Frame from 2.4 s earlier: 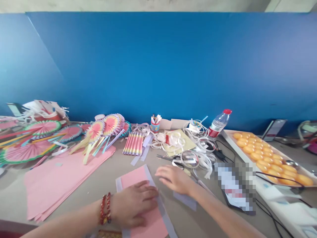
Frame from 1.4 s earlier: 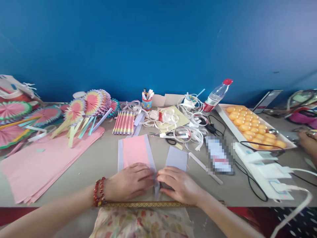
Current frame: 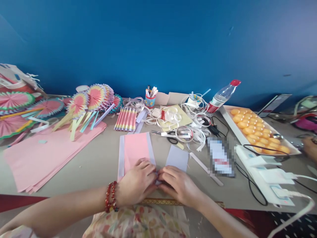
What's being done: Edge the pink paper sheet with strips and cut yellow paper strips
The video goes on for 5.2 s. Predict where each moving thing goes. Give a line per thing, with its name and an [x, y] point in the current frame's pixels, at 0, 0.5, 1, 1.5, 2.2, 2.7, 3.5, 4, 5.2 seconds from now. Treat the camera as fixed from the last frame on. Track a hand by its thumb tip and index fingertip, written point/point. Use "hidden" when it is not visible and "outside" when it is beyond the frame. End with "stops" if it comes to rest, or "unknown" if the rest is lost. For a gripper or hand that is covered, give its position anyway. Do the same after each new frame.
left hand: [157, 184]/[155, 182] [156, 179]/[157, 178] [157, 174]/[154, 176] [156, 175]/[154, 176] [155, 175]/[153, 177] [155, 175]/[152, 177] [154, 188]/[156, 181] [146, 197]/[153, 183] [147, 179]/[156, 177]
right hand: [161, 185]/[160, 183] [160, 181]/[160, 181] [160, 179]/[160, 181] [161, 179]/[161, 180] [167, 187]/[157, 183] [165, 187]/[157, 183] [162, 189]/[156, 185] [162, 188]/[156, 184] [167, 182]/[160, 185]

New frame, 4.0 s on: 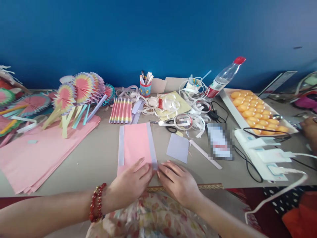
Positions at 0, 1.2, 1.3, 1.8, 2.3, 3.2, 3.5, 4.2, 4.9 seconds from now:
pink paper sheet with lavender edges: [137, 151] [134, 157] [135, 157] [134, 157] [134, 158] [131, 171] [131, 169] [130, 156] [130, 156]
small lavender paper scrap: hidden hidden hidden [162, 177] [175, 172] [161, 143] [161, 142] [161, 164] [155, 162]
left hand: [147, 186]/[154, 173] [147, 170]/[156, 167] [150, 174]/[157, 172] [149, 175]/[156, 175] [148, 176]/[156, 176] [137, 172]/[143, 155] [138, 171]/[144, 154] [141, 174]/[149, 166] [151, 164]/[153, 167]
right hand: [163, 176]/[157, 173] [167, 171]/[160, 174] [167, 174]/[161, 178] [170, 183]/[164, 186] [186, 180]/[178, 179] [175, 150]/[168, 148] [165, 142]/[161, 141] [166, 162]/[163, 165] [160, 165]/[158, 166]

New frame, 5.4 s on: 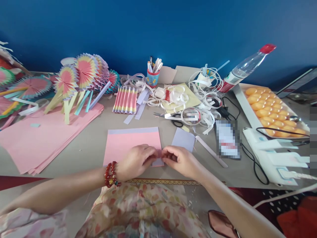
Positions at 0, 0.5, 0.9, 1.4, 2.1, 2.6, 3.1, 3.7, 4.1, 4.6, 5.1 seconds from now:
small lavender paper scrap: [159, 154] [157, 153] [154, 122] stops
left hand: [154, 157]/[157, 158] [153, 148]/[155, 150] [152, 119]/[153, 123] [153, 129]/[154, 131] [172, 150]/[170, 152] [172, 145]/[172, 148] [170, 143]/[172, 145] [170, 145]/[172, 146] [168, 144]/[173, 142] [169, 145]/[171, 148] [170, 155]/[170, 152]
right hand: [165, 159]/[163, 159] [166, 152]/[164, 153] [182, 142]/[180, 144] [189, 153]/[187, 149] [185, 155]/[180, 154] [189, 151]/[184, 150] [187, 150]/[182, 148] [187, 150]/[182, 148] [186, 150]/[183, 148] [188, 151]/[183, 149] [185, 156]/[177, 152]

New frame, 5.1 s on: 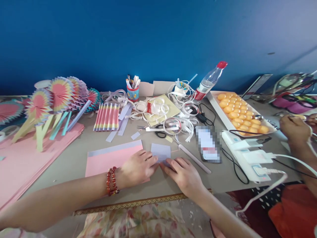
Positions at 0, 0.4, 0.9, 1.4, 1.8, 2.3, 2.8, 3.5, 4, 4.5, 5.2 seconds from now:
lavender paper square: [161, 154] [160, 155] [156, 154] [154, 149] [154, 148] [155, 149] [155, 148] [155, 148] [155, 148] [157, 149] [158, 149]
slim craft knife: [195, 159] [195, 159] [187, 155] [185, 157] [178, 157] [173, 159] [173, 159] [172, 160] [169, 160] stops
left hand: [154, 169]/[155, 166] [147, 165]/[151, 165] [143, 163]/[148, 164] [152, 159]/[153, 156] [153, 155]/[155, 154] [153, 156]/[158, 154] [154, 159]/[164, 155] [153, 181]/[167, 154] [153, 178]/[167, 154] [154, 157]/[165, 152] [151, 156]/[161, 155]
right hand: [170, 168]/[162, 165] [181, 171]/[170, 167] [191, 155]/[185, 149] [184, 156]/[180, 152] [182, 156]/[174, 151] [180, 160]/[173, 157] [182, 161]/[172, 157] [183, 163]/[172, 157] [178, 163]/[170, 158] stops

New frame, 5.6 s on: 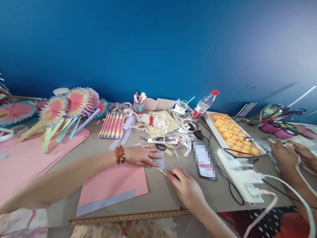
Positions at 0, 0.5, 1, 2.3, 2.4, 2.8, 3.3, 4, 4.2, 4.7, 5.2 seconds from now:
lavender paper square: [158, 159] [157, 159] [157, 160] [153, 154] [152, 156] [149, 158] stops
slim craft knife: [164, 173] [160, 171] [156, 171] [197, 176] stops
short lavender paper strip: hidden hidden hidden [154, 163] [156, 162] [144, 169] [141, 187] stops
left hand: [151, 167]/[161, 168] [151, 167]/[161, 168] [149, 163]/[160, 168] [152, 164]/[150, 160] [152, 162]/[151, 160] [146, 172]/[143, 172] [127, 210]/[134, 197] [126, 211]/[133, 194] stops
right hand: [174, 178]/[165, 171] [168, 177]/[160, 170] [163, 177]/[157, 171] [160, 166]/[159, 165] [160, 164]/[160, 161] [150, 172]/[148, 173] [146, 183]/[145, 185] [141, 184]/[144, 186] stops

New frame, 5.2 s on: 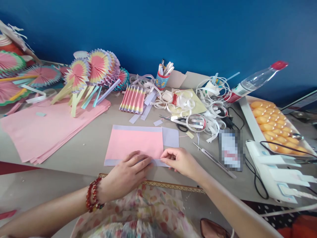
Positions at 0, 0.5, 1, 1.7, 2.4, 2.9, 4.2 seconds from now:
left hand: [146, 176]/[153, 166] [147, 177]/[153, 166] [147, 176]/[153, 165] [143, 178]/[151, 169] [144, 177]/[153, 168] [144, 174]/[153, 165] [152, 185]/[161, 165]
right hand: [162, 160]/[163, 162] [167, 161]/[165, 157] [168, 160]/[166, 157] [168, 160]/[167, 156] [178, 167]/[174, 157] [176, 171]/[170, 164] [170, 159]/[162, 159]

